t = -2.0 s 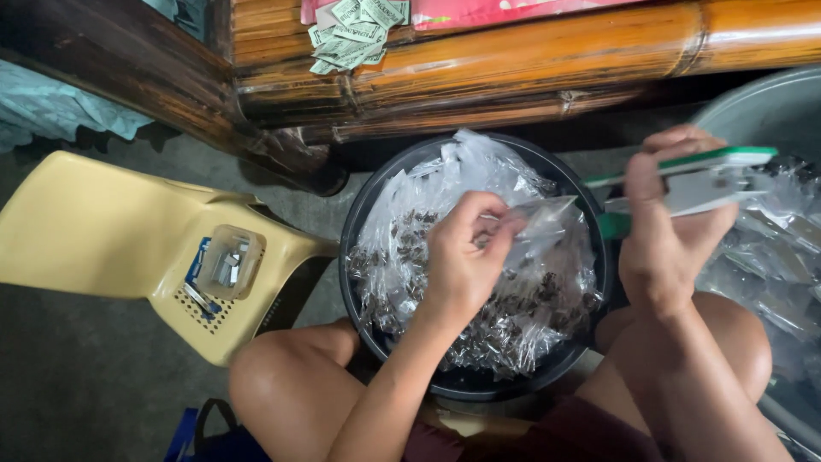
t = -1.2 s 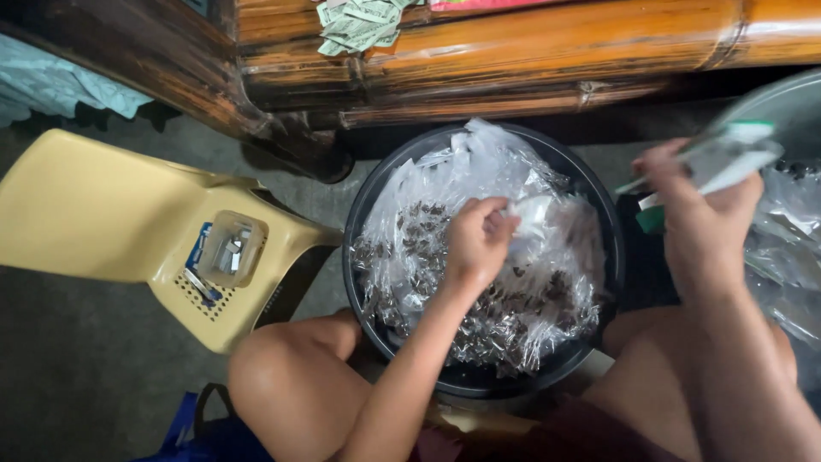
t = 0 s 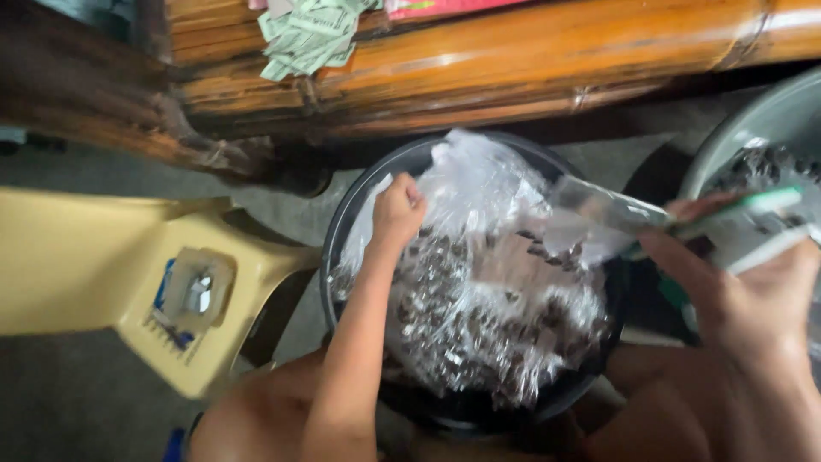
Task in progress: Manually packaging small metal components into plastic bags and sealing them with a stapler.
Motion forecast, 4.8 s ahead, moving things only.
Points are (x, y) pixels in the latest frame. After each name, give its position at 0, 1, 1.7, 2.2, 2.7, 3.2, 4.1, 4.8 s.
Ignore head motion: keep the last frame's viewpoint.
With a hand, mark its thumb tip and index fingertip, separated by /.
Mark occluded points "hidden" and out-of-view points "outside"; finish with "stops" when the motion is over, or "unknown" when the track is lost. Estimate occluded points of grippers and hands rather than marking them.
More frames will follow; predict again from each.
green and white stapler: (738, 231) (732, 335) (714, 300) (668, 218) (671, 219) (660, 217) (668, 218) (583, 267)
labeled bundle of small plastic bags: (597, 225) (605, 389) (563, 335) (576, 327) (570, 308) (576, 307) (539, 279) (540, 283)
small clear bag of dark pieces: (413, 221) (604, 401) (580, 358) (583, 349) (578, 328) (579, 326) hidden hidden
left hand: (416, 199)/(412, 197) (613, 390)/(646, 401) (557, 327)/(540, 303) (588, 308)/(574, 297) (559, 294)/(544, 288) (562, 296)/(548, 293) (517, 272)/(493, 261) (520, 279)/(524, 255)
right hand: (663, 248)/(686, 217) (626, 359)/(656, 318) (632, 303)/(666, 287) (634, 175)/(637, 235) (657, 186)/(635, 233) (672, 175)/(653, 211) (610, 224)/(640, 218) (567, 279)/(577, 252)

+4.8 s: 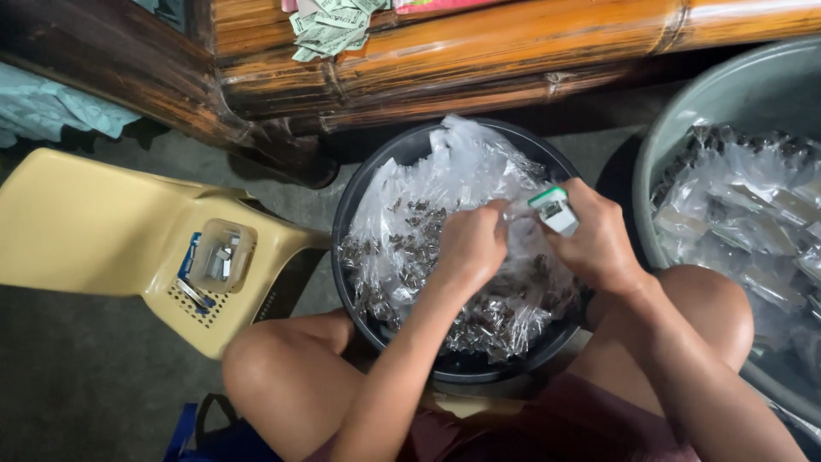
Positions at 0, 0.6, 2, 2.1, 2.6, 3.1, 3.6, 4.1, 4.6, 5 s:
green and white stapler: (554, 212) (573, 216) outside outside outside (746, 250) (701, 207) (603, 115) (639, 122) (579, 136)
left hand: (504, 230)/(507, 211) (542, 243)/(503, 143) (473, 307)/(480, 286) (472, 306)/(478, 287) (463, 309)/(469, 292) (453, 315)/(461, 297) (376, 191)/(375, 187) (334, 19)/outside outside (475, 141)/(487, 128)
right hand: (541, 223)/(548, 199) (541, 227)/(550, 216) unknown

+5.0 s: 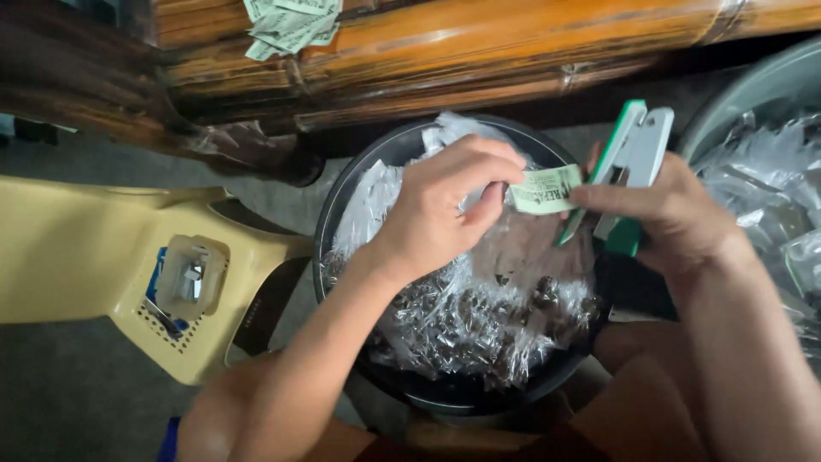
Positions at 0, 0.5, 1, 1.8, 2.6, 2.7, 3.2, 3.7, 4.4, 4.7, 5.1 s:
green and white stapler: (629, 171) (746, 137) (697, 168) (737, 265) (719, 191) (705, 190) (811, 174) outside (624, 232) (726, 226) (811, 255)
pale green paper label: (545, 189) (616, 137) (597, 174) (551, 296) (580, 282) (576, 279) (547, 214) (663, 153) (558, 246) (589, 216) (624, 275)
small clear bag of dark pieces: hidden hidden (485, 217) (597, 334) (599, 329) (594, 327) (562, 256) (645, 185) (566, 275) hidden hidden
small clear bag of dark pieces: hidden hidden hidden hidden hidden hidden hidden hidden (529, 237) (564, 245) (613, 303)
left hand: (498, 183)/(516, 176) (487, 217)/(476, 213) (488, 209)/(474, 205) (611, 326)/(626, 307) (598, 279)/(598, 272) (597, 276)/(595, 266) (555, 233)/(564, 204) (512, 231)/(501, 231) (531, 230)/(515, 230) (594, 322)/(540, 288) (583, 302)/(625, 303)
right hand: (589, 198)/(592, 168) (662, 164)/(692, 132) (645, 195)/(675, 167) (637, 295)/(657, 260) (691, 166)/(664, 205) (661, 152)/(660, 215) (713, 174)/(721, 153) (730, 176)/(783, 139) (596, 242)/(624, 223) (641, 235)/(660, 221) (681, 280)/(704, 252)

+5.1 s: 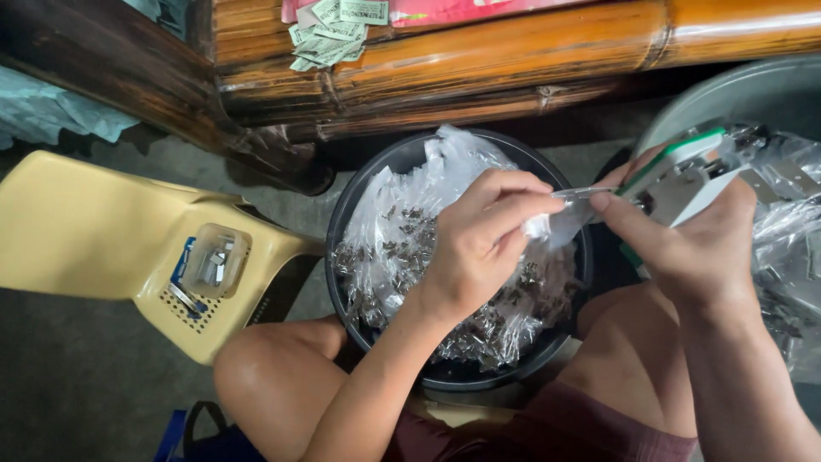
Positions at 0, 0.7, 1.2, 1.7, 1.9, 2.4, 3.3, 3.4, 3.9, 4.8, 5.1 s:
green and white stapler: (680, 180) (596, 148) (614, 165) (636, 170) (639, 171) (570, 206) (632, 191) (619, 189) (596, 153) (656, 171) (598, 211)
pale green paper label: (564, 199) (526, 221) (531, 172) (558, 161) (563, 167) (509, 215) (518, 216) (518, 211) (525, 229) (507, 214) (526, 207)
small clear bag of dark pieces: (558, 221) (539, 253) (516, 203) (546, 184) (547, 197) hidden hidden hidden hidden hidden hidden
small clear bag of dark pieces: hidden hidden hidden hidden (450, 256) (489, 157) (547, 233) (531, 250) (537, 259) (527, 242) (528, 237)
left hand: (536, 217)/(559, 202) (545, 217)/(535, 211) (510, 187)/(505, 174) (448, 277)/(449, 262) (449, 256)/(445, 256) (478, 179)/(464, 186) (538, 235)/(547, 208) (526, 221)/(531, 205) (549, 228)/(538, 208) (505, 226)/(499, 214) (529, 218)/(493, 185)
right hand: (605, 208)/(618, 186) (570, 128)/(574, 170) (576, 190)/(590, 168) (592, 185)/(604, 167) (597, 189)/(609, 170) (542, 223)/(564, 203) (571, 220)/(592, 191) (565, 212)/(579, 192) (568, 133)/(572, 175) (618, 172)/(613, 171) (549, 221)/(569, 213)

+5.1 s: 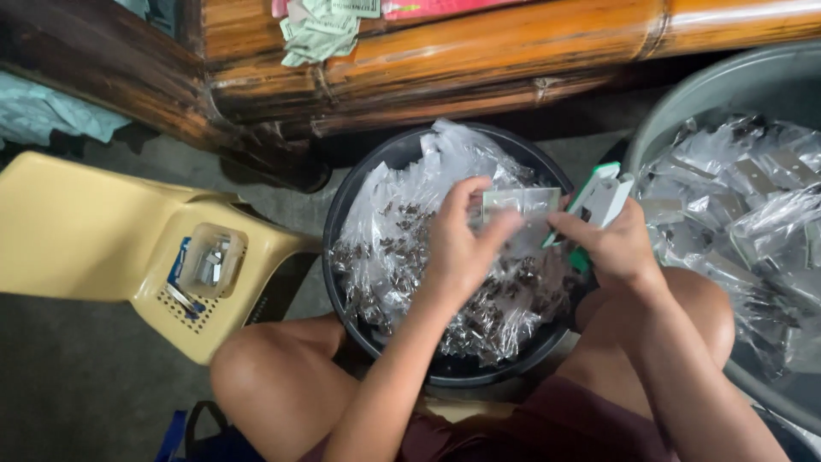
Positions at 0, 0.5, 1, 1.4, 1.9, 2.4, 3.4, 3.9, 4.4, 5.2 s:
green and white stapler: (595, 205) (561, 221) (577, 214) (589, 208) (714, 187) (671, 188) (578, 191) (623, 176) (607, 151) (608, 147)
pale green paper label: (521, 203) (515, 225) (523, 228) (522, 229) (637, 202) hidden hidden hidden hidden hidden
left hand: (524, 216)/(487, 181) (489, 224)/(480, 182) (490, 179)/(474, 141) (516, 240)/(525, 211) (540, 300)/(531, 292) (449, 302)/(456, 286) outside outside (480, 156)/(479, 147) (470, 161)/(451, 158)
right hand: (545, 216)/(565, 208) (533, 234)/(550, 210) (531, 243)/(557, 225) (546, 231)/(574, 212) (679, 215)/(709, 184) outside (541, 212)/(548, 187) (578, 192)/(581, 174) (565, 172)/(581, 160) (571, 166)/(590, 142)

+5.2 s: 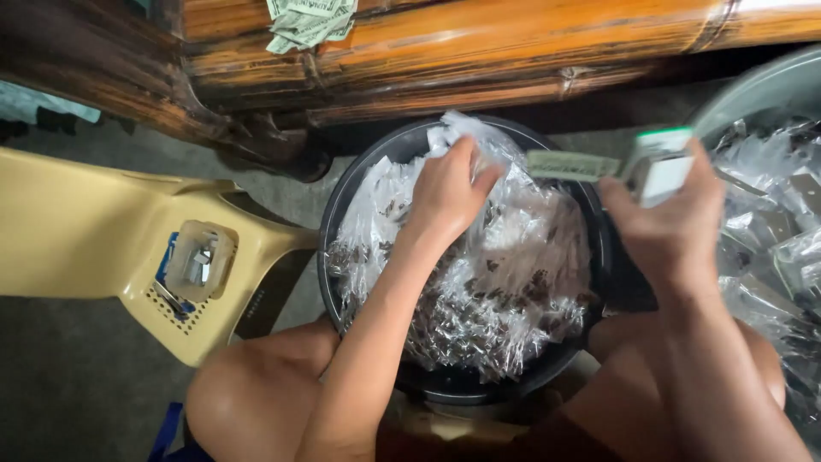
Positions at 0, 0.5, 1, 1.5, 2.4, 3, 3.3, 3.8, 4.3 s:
green and white stapler: (658, 167) (675, 116) (654, 154) (737, 133) (666, 132) (742, 134) (622, 144) (643, 155) (653, 161)
pale green paper label: (571, 166) (544, 125) (587, 164) (560, 181) (578, 138) (616, 142) (549, 171) (551, 159) (560, 175)
small clear bag of dark pieces: (494, 180) (569, 141) (557, 214) (559, 212) (568, 177) (597, 171) (553, 188) hidden hidden
small clear bag of dark pieces: hidden hidden hidden hidden hidden hidden (450, 175) (526, 192) (516, 182)
left hand: (493, 173)/(472, 169) (574, 198)/(522, 154) (554, 178)/(578, 167) (563, 193)/(553, 167) (582, 165)/(585, 132) (434, 198)/(435, 195) (451, 177)/(444, 172) (549, 241)/(510, 205) (534, 195)/(513, 139)
right hand: (611, 185)/(635, 160) (605, 153)/(633, 113) (601, 187)/(608, 153) (678, 117)/(690, 95) (614, 149)/(636, 119) (653, 152)/(697, 126) (588, 174)/(615, 135) (584, 173)/(617, 148) (590, 192)/(607, 163)

